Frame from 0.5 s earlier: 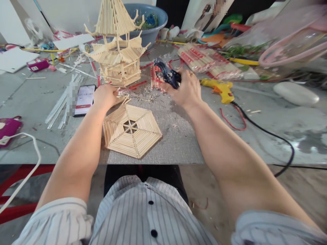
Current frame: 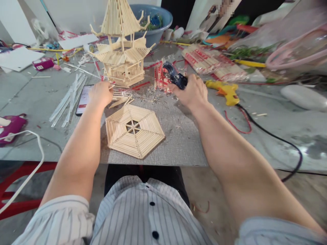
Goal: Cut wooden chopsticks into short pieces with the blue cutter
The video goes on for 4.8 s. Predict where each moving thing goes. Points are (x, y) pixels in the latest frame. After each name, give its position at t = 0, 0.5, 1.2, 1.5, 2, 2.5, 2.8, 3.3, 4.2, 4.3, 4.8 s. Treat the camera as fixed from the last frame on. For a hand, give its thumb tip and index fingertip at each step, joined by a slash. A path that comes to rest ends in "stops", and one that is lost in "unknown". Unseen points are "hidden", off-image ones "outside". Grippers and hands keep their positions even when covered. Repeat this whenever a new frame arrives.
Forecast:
blue cutter: (175, 76) (171, 80) (170, 82) (170, 82) (164, 88) (165, 100) stops
clear plastic wrapper: hidden hidden hidden hidden hidden (139, 93) (139, 93) (143, 90) (146, 92) (146, 91) (149, 89)
left hand: (112, 91)/(111, 90) (109, 96)/(112, 93) (112, 98)/(116, 94) (107, 93)/(112, 91) (111, 97)/(114, 97) (111, 97)/(114, 97) (109, 97)/(113, 97) (108, 97)/(111, 95) (97, 87)/(97, 89) (98, 87)/(99, 89) (111, 97)/(113, 98)
right hand: (166, 85)/(181, 80) (163, 87)/(177, 82) (162, 88)/(176, 83) (161, 88)/(176, 83) (158, 97)/(174, 87) (148, 102)/(147, 96) (147, 103)/(147, 99) (155, 97)/(154, 98) (160, 93)/(154, 93) (161, 92)/(155, 92) (168, 86)/(160, 87)

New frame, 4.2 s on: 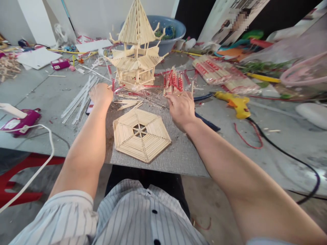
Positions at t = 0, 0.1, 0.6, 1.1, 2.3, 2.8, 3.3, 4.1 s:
clear plastic wrapper: (156, 97) (156, 96) (160, 94) (160, 94) (160, 95) (160, 94) (160, 94) (164, 93)
left hand: (109, 88)/(109, 90) (110, 88)/(110, 90) (121, 98)/(123, 99) (120, 100)/(122, 101) (121, 100)/(124, 102) (121, 101)/(124, 100) (121, 102)/(124, 99) (126, 106)/(122, 101)
right hand: (170, 99)/(164, 99) (171, 98)/(164, 97) (179, 93)/(170, 93) (177, 91)/(169, 93) (176, 93)/(171, 94) (176, 92)/(171, 94) (176, 92)/(171, 95) (182, 90)/(178, 91)

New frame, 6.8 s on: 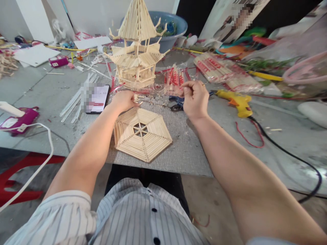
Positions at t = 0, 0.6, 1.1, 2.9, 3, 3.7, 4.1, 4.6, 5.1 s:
clear plastic wrapper: (166, 89) (167, 89) (167, 88) (215, 70) (216, 70) hidden hidden hidden hidden
long pair of wooden chopsticks: hidden hidden hidden hidden hidden hidden hidden (189, 57) (205, 46)
short wooden measuring stick: hidden (133, 98) (133, 98) (129, 82) (130, 81) (134, 90) (142, 95) (141, 97) (144, 95)
left hand: (138, 105)/(132, 103) (131, 102)/(129, 101) (133, 103)/(133, 102) (129, 78)/(133, 83) (131, 79)/(135, 83) (137, 86)/(136, 86) (146, 93)/(145, 92) (145, 95)/(146, 94) (147, 93)/(148, 93)
right hand: (185, 89)/(180, 88) (186, 86)/(182, 87) (188, 87)/(183, 86) (220, 84)/(222, 79) (220, 84)/(222, 79) (202, 88)/(198, 79) (192, 87)/(194, 83) (187, 79)/(191, 75) (197, 47)/(192, 62)

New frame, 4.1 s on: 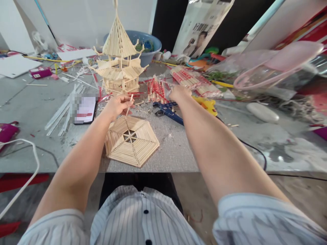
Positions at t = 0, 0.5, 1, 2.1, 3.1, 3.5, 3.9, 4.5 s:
long pair of wooden chopsticks: hidden (166, 71) (176, 65) (142, 86) (137, 84) (141, 81) (109, 64) (113, 63)
short wooden measuring stick: (129, 105) (129, 106) (131, 105) (145, 109) (145, 106) (146, 105) (127, 96) (127, 97)
left hand: (133, 103)/(133, 102) (133, 105)/(133, 104) (134, 103)/(135, 103) (149, 104)/(146, 107) (148, 102)/(145, 104) (148, 101)/(149, 102) (125, 82)/(127, 87) (128, 85)/(128, 92)
right hand: (172, 96)/(173, 92) (167, 89)/(170, 86) (170, 66)/(168, 77) (143, 126)/(145, 103) (145, 118)/(148, 123) (146, 118)/(147, 124) (168, 115)/(174, 111) (172, 110)/(176, 111)

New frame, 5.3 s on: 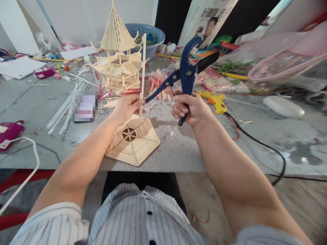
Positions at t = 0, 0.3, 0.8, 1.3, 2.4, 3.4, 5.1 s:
blue cutter: (186, 75) (189, 77) (180, 82) (160, 100) (153, 102) (145, 113) (144, 112)
long pair of wooden chopsticks: (143, 73) (148, 73) (141, 68) (154, 70) (163, 78) (143, 96) (142, 95)
short wooden measuring stick: (141, 105) (145, 107) (136, 102) (134, 98) hidden hidden hidden
left hand: (143, 102)/(143, 105) (149, 104)/(147, 109) (139, 98)/(140, 104) (137, 99)/(136, 106) (138, 100)/(139, 101) (125, 106)/(127, 106) (126, 105)/(126, 105)
right hand: (172, 99)/(174, 100) (171, 97)/(163, 97) (166, 100)/(167, 94) (160, 110)/(162, 95) (158, 113)/(158, 104) (134, 102)/(141, 112) (133, 103)/(140, 110)

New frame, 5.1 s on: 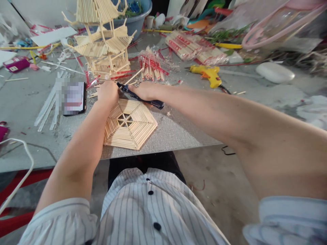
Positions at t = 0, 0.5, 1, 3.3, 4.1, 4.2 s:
blue cutter: (137, 97) (136, 96) (135, 95) (161, 70) (166, 68) (166, 68)
long pair of wooden chopsticks: (133, 78) (133, 77) (133, 75) (139, 72) stops
right hand: (124, 88)/(132, 95) (126, 86)/(135, 95) (125, 85)/(134, 93) (172, 63)/(150, 85) (176, 61)/(149, 79) (176, 62)/(147, 83)

